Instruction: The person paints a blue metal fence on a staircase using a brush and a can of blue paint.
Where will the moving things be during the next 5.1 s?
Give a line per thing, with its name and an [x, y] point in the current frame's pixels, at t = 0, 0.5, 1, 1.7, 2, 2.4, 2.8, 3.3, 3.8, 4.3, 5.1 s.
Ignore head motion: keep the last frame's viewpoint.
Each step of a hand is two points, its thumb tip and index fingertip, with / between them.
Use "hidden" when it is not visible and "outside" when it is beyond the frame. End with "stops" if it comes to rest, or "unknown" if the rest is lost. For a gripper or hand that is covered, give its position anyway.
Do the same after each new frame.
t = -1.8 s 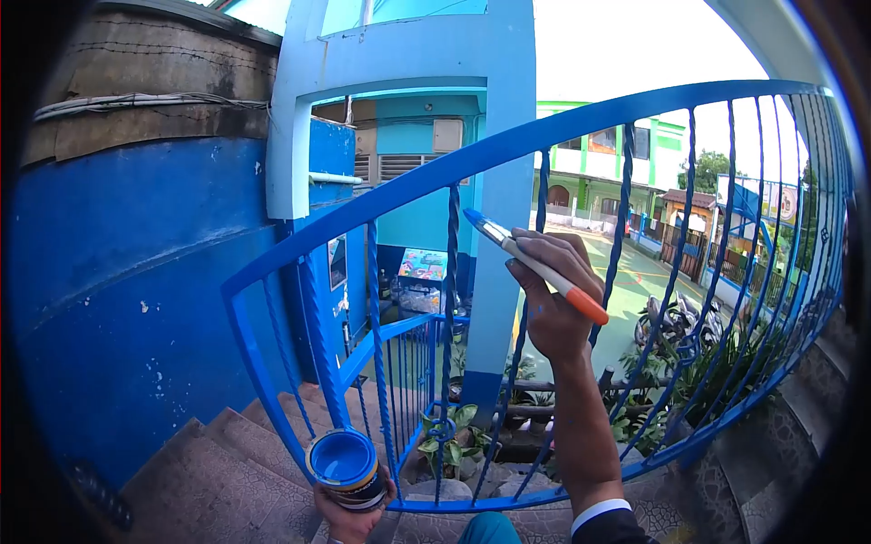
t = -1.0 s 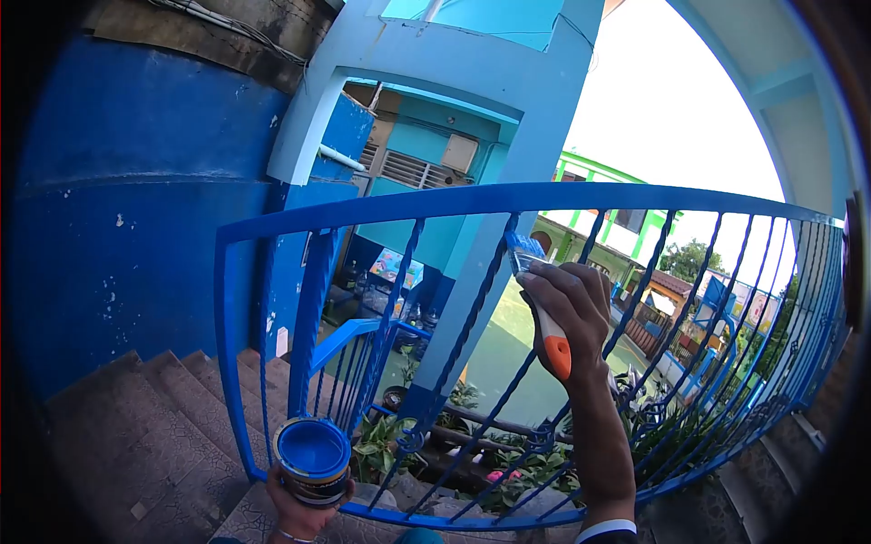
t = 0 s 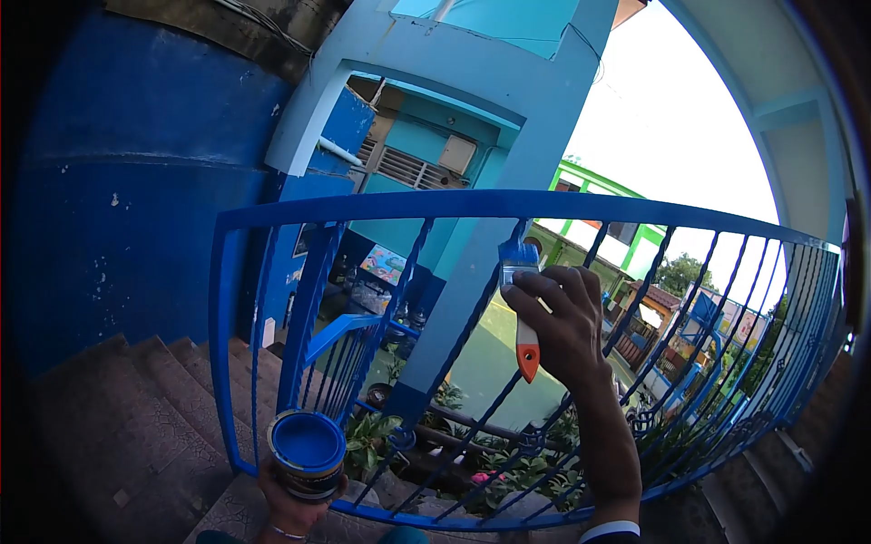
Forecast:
paintbrush with orange-tipped handle: [524, 310] [583, 263] [471, 260] [459, 278] [436, 361] [489, 293] [478, 307] [498, 337] [482, 375] [491, 348] [433, 279]
left hand: [264, 453]/[315, 444] [262, 452]/[311, 441] [271, 447]/[309, 437] [264, 448]/[305, 434] [262, 448]/[307, 436] [260, 446]/[307, 434] [264, 444]/[303, 432] stops
right hand: [517, 316]/[509, 295] [548, 266]/[559, 245] [469, 259]/[468, 254] [466, 268]/[478, 268] [452, 357]/[454, 351] [490, 296]/[478, 282] [485, 309]/[466, 291] [488, 350]/[468, 322] [474, 386]/[449, 359] [473, 360]/[473, 343] [445, 276]/[444, 275]

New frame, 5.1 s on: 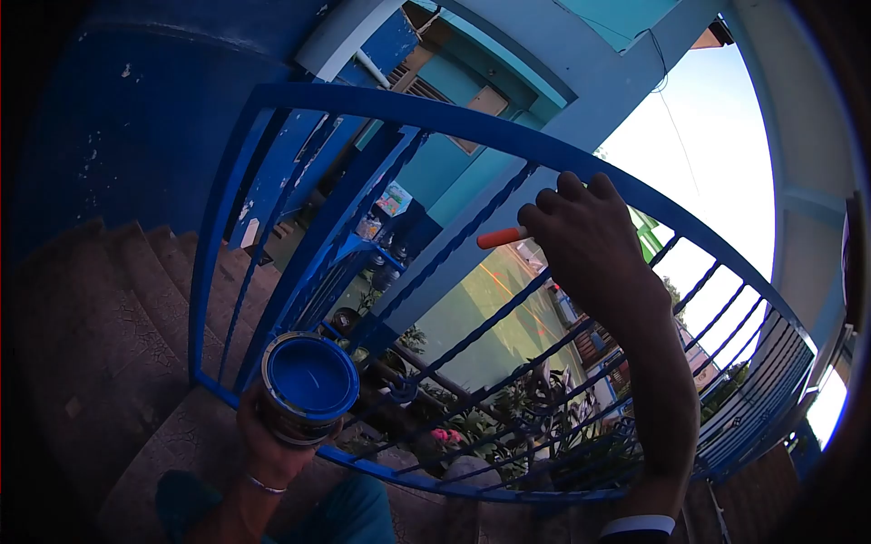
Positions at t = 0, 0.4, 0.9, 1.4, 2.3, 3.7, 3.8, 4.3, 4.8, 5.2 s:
paintbrush with orange-tipped handle: [531, 230] [483, 315] [510, 306] [471, 367] [427, 374] [425, 428] [432, 418] [401, 390] [383, 385] [384, 374]
open can of blue paint: [308, 388] [306, 387] [307, 386] [303, 384] [290, 375] [284, 374] [284, 373] [285, 372] [261, 364] [255, 361]
left hand: [256, 377]/[300, 364] [251, 377]/[296, 362] [253, 375]/[295, 359] [247, 375]/[291, 358] [227, 370]/[273, 353] [225, 372]/[268, 352] [226, 372]/[267, 353] [227, 371]/[269, 352] [212, 364]/[258, 344] [201, 361]/[254, 345]
right hand: [545, 232]/[545, 230] [497, 310]/[508, 311] [517, 311]/[515, 294] [471, 373]/[464, 350] [434, 378]/[436, 365] [425, 436]/[410, 417] [426, 426]/[411, 407] [404, 395]/[397, 379] [394, 389]/[400, 383] [388, 380]/[395, 376]

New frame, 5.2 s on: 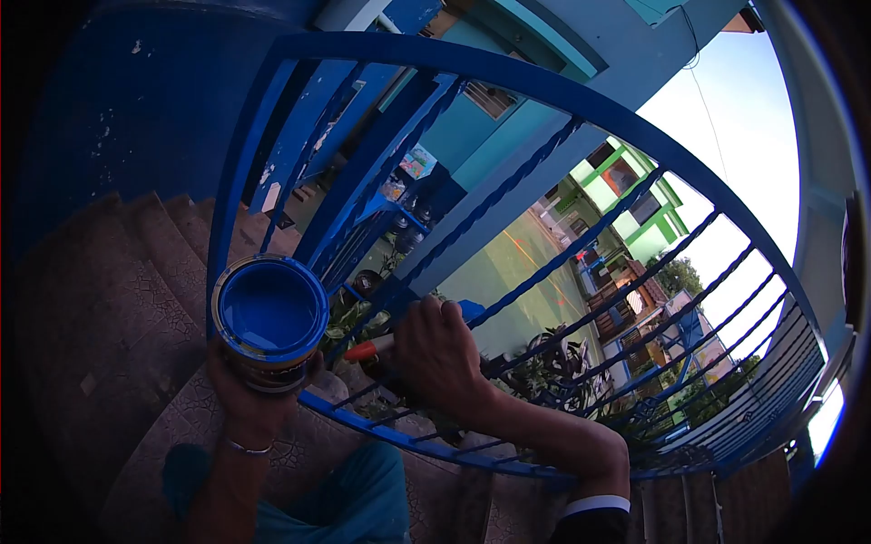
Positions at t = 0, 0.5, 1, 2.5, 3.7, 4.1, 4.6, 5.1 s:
paintbrush with orange-tipped handle: [408, 336] [403, 355] [389, 363] [414, 327] [479, 404] [498, 396] [495, 412] [505, 401]
open can of blue paint: [269, 322] [269, 324] [268, 326] [281, 321] [261, 328] [258, 333] [264, 336] [266, 340]
left hand: [212, 323]/[269, 305] [215, 323]/[271, 305] [214, 325]/[270, 304] [215, 326]/[253, 299] [217, 326]/[286, 311] [226, 330]/[285, 314] [237, 330]/[292, 316] [246, 339]/[297, 321]
right hand: [412, 343]/[420, 339] [407, 362]/[413, 355] [394, 367]/[395, 353] [415, 332]/[417, 326] [462, 405]/[475, 392] [482, 389]/[500, 380] [479, 405]/[497, 397] [496, 387]/[509, 388]

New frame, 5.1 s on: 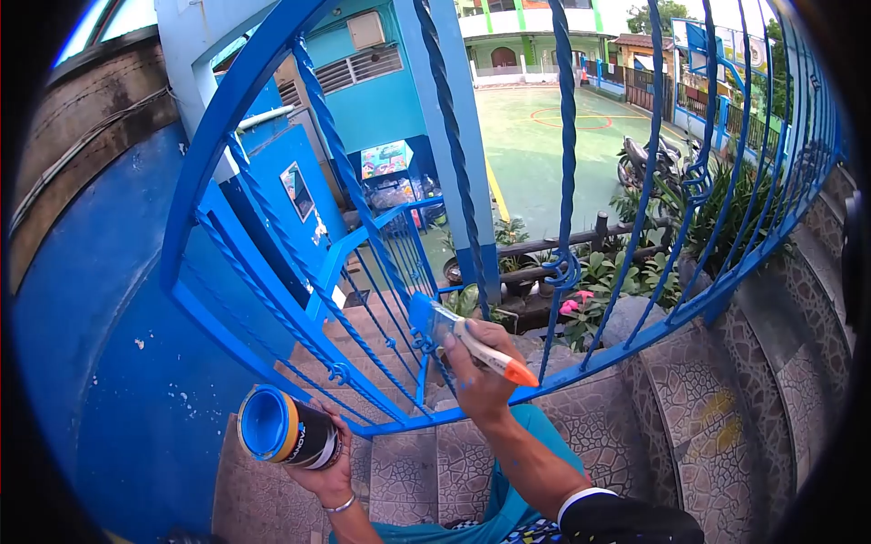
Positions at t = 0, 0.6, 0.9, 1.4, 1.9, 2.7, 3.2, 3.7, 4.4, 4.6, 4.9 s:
paintbrush with orange-tipped handle: [472, 341] [468, 319] [456, 320] [457, 314] [468, 308] [455, 348] [443, 282] [457, 320] [483, 333] [455, 302] [458, 283]
right hand: [447, 338]/[464, 326] [448, 320]/[466, 295] [453, 317]/[456, 304] [456, 316]/[463, 298] [455, 315]/[465, 293] [438, 348]/[439, 330] [415, 277]/[424, 263] [436, 315]/[443, 300] [464, 330]/[471, 317] [427, 299]/[435, 283] [432, 295]/[442, 273]

